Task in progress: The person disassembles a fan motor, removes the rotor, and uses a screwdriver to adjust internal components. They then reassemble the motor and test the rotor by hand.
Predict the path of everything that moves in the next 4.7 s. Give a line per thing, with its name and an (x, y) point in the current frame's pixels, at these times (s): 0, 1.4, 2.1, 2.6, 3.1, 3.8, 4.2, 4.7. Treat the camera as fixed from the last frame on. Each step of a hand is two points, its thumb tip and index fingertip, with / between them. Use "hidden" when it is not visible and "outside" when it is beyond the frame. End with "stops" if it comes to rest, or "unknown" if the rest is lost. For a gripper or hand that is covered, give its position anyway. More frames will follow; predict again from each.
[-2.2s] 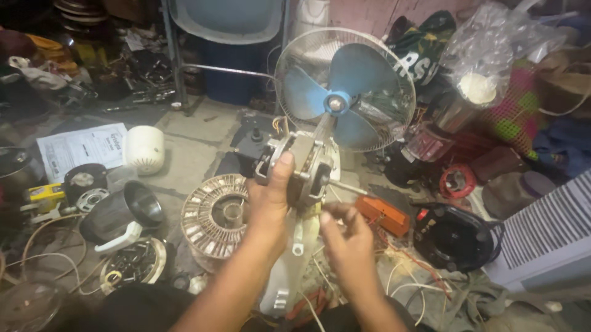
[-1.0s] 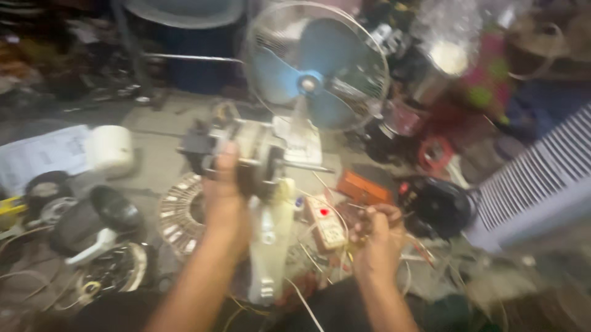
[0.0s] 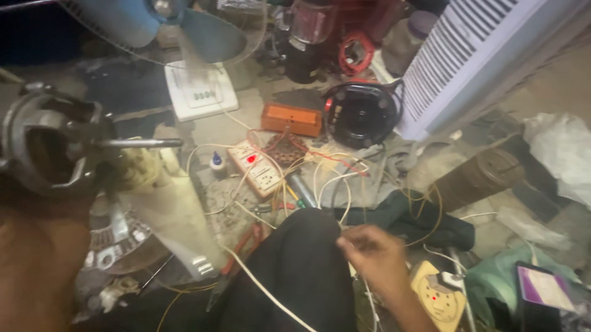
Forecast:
fan motor stator with black gearbox: (32, 138) outside (8, 127) (30, 133) (30, 131) (29, 134) (34, 134) (28, 140)
metal rotor with shaft: (102, 144) (102, 151) (112, 146) (125, 156) (124, 153) (118, 154) stops
metal motor end cover: (63, 140) (70, 147) (79, 142) (96, 150) (98, 146) (89, 149) (92, 145) (87, 148)
thin brass-colored screwdriver: hidden (210, 115) (134, 103) (148, 105) (157, 101) (127, 94) (175, 99) (148, 100)
left hand: outside outside/(10, 104) outside/(36, 111) outside/(50, 114) outside/(55, 105) outside/(49, 108) stops
right hand: (343, 243)/(346, 237) (244, 133)/(227, 115) (153, 109)/(136, 96) (162, 89)/(133, 105) (170, 90)/(161, 83) (158, 140)/(139, 95) (193, 92)/(192, 107) (172, 112)/(157, 87)

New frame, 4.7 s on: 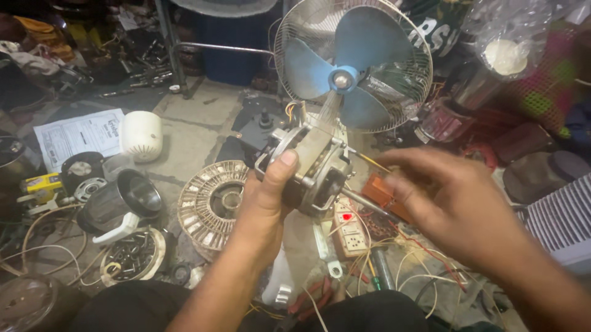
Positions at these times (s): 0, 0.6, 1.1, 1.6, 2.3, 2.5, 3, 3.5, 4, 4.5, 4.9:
fan motor stator with black gearbox: (303, 160) (311, 155) (309, 157) (309, 159) (312, 155) (312, 156) (312, 156) (313, 154) (317, 153) (320, 155) (281, 152)
metal rotor with shaft: (344, 191) (351, 188) (349, 188) (348, 190) (352, 188) (353, 189) (353, 190) (354, 186) (358, 186) (362, 189) (329, 185)
metal motor end cover: (330, 179) (338, 177) (335, 180) (335, 182) (339, 178) (339, 178) (339, 180) (340, 176) (343, 177) (346, 179) (310, 177)
thin brass-colored screwdriver: (374, 163) (371, 154) (363, 150) (364, 151) (360, 146) (361, 146) (361, 147) (357, 147) (359, 144) (365, 148) (391, 164)
left hand: (289, 155)/(308, 142) (298, 153)/(311, 142) (297, 156)/(311, 146) (295, 159)/(303, 141) (297, 157)/(301, 140) (295, 160)/(298, 139) (298, 156)/(304, 139) (300, 157)/(309, 140) (305, 153)/(314, 142) (302, 154)/(313, 139) (269, 150)/(288, 133)
right hand: (390, 180)/(381, 156) (384, 169)/(389, 153) (377, 164)/(386, 156) (371, 154)/(378, 139) (364, 148)/(368, 145) (372, 146)/(368, 137) (367, 147)/(369, 141) (360, 153)/(365, 141) (366, 152)/(371, 140) (367, 150)/(372, 136) (405, 187)/(407, 185)

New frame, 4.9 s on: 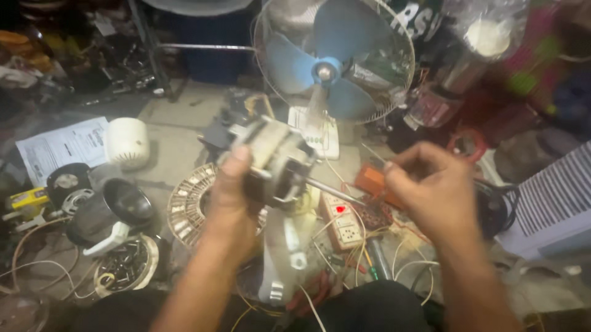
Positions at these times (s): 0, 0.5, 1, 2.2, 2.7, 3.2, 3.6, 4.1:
fan motor stator with black gearbox: (259, 152) (233, 147) (270, 149) (190, 190) (204, 196) (206, 193) (200, 192) (213, 176)
metal rotor with shaft: (309, 182) (285, 175) hidden (308, 142) (272, 120) (279, 124) (269, 122) (269, 119)
metal motor end cover: (290, 175) (264, 165) (314, 162) (324, 127) (280, 110) (281, 114) (276, 111) (274, 108)
left hand: (242, 151)/(266, 132) (210, 149)/(233, 130) (264, 161)/(268, 136) (142, 153)/(195, 162) (169, 175)/(208, 183) (175, 191)/(211, 189) (194, 184)/(182, 197) (204, 166)/(214, 188)
right hand: (389, 177)/(392, 176) (311, 220)/(317, 212) (298, 215)/(311, 109) (326, 143)/(313, 107) (286, 116)/(273, 92) (286, 116)/(278, 90) (277, 114)/(265, 86) (282, 112)/(271, 85)

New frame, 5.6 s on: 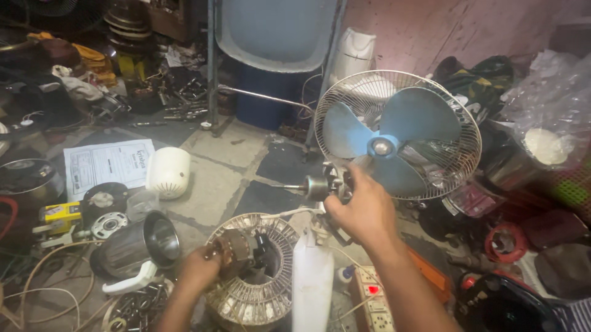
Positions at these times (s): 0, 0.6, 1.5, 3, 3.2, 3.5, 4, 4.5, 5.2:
fan motor stator with black gearbox: (233, 251) (237, 245) (236, 247) (251, 256) stops
metal rotor with shaft: (316, 188) (319, 186) (309, 191) (327, 207) (327, 209) (322, 209) (309, 208) (284, 214) (210, 240)
metal motor end cover: (338, 184) (340, 182) (332, 187) (351, 199) (349, 205) (346, 208) (333, 203) (335, 202) (340, 180)
left hand: (218, 254)/(214, 249) (236, 240)/(214, 235) (229, 232)/(207, 233) (328, 232)/(328, 188) (327, 235)/(326, 191) (330, 233)/(318, 194) (309, 231)/(303, 195) (285, 235)/(281, 199) (219, 243)/(214, 229)
right hand: (333, 198)/(347, 165) (335, 198)/(349, 156) (326, 198)/(337, 158) (348, 219)/(357, 167) (356, 255)/(359, 169) (344, 244)/(330, 172) (336, 239)/(320, 168) (337, 237)/(318, 168) (334, 196)/(338, 150)

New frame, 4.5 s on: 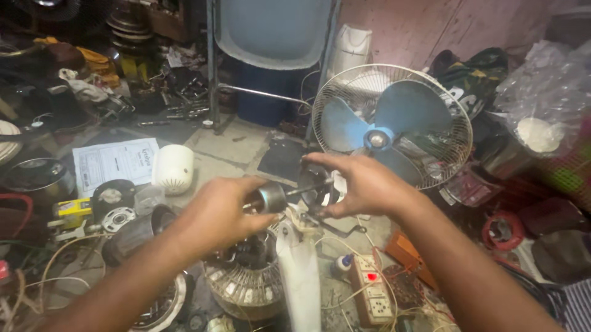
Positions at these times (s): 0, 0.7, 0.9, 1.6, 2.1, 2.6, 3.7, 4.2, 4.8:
fan motor stator with black gearbox: (242, 251) (242, 251) (242, 251) (242, 251) (242, 251) (242, 251) (242, 251) (242, 251) (253, 236)
metal rotor with shaft: (271, 198) (204, 228) (206, 231) (207, 235) (206, 233) (195, 228) (205, 231) (202, 236) (212, 238)
metal motor end cover: (319, 186) (338, 167) (347, 160) (326, 185) (303, 170) (294, 171) (250, 282) (213, 319) (250, 278)
white plastic fan stand column: (299, 277) (299, 277) (299, 277) (299, 277) (299, 277) (300, 250) (303, 312) (291, 307) (291, 307)
left hand: (272, 218)/(268, 185) (213, 230)/(208, 218) (214, 235)/(207, 222) (218, 239)/(210, 228) (216, 236)/(207, 226) (203, 229)/(193, 223) (212, 233)/(207, 230) (205, 238)/(208, 234) (216, 244)/(222, 232)
right hand: (321, 218)/(302, 155) (321, 182)/(325, 139) (325, 172)/(328, 142) (292, 188)/(270, 182) (287, 177)/(289, 157) (269, 176)/(271, 160) (241, 281)/(226, 265) outside (247, 242)/(264, 217)

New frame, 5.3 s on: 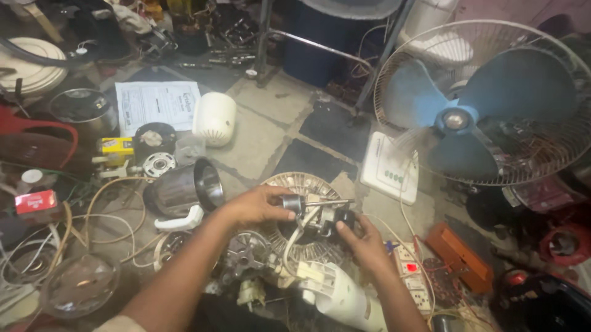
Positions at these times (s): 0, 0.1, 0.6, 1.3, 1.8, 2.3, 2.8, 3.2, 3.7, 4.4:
metal rotor with shaft: (292, 206) (287, 208) (220, 198) (251, 234) (288, 283) (325, 256) (323, 261) (322, 262) (323, 265) (318, 265)
left hand: (292, 218)/(298, 198) (286, 223)/(292, 197) (235, 208)/(223, 189) (258, 244)/(248, 224) (264, 312)/(260, 279) (172, 259)/(166, 244) (187, 229)/(185, 219) (190, 245)/(200, 239) (181, 243)/(179, 226) (195, 246)/(197, 246)
right hand: (340, 227)/(348, 217) (340, 227)/(348, 216) (371, 262)/(374, 245) (308, 301)/(293, 277) (307, 292)/(297, 276) (328, 268)/(329, 247) (323, 276)/(324, 254) (322, 275)/(323, 255) (323, 275)/(324, 256) (319, 276)/(321, 255)

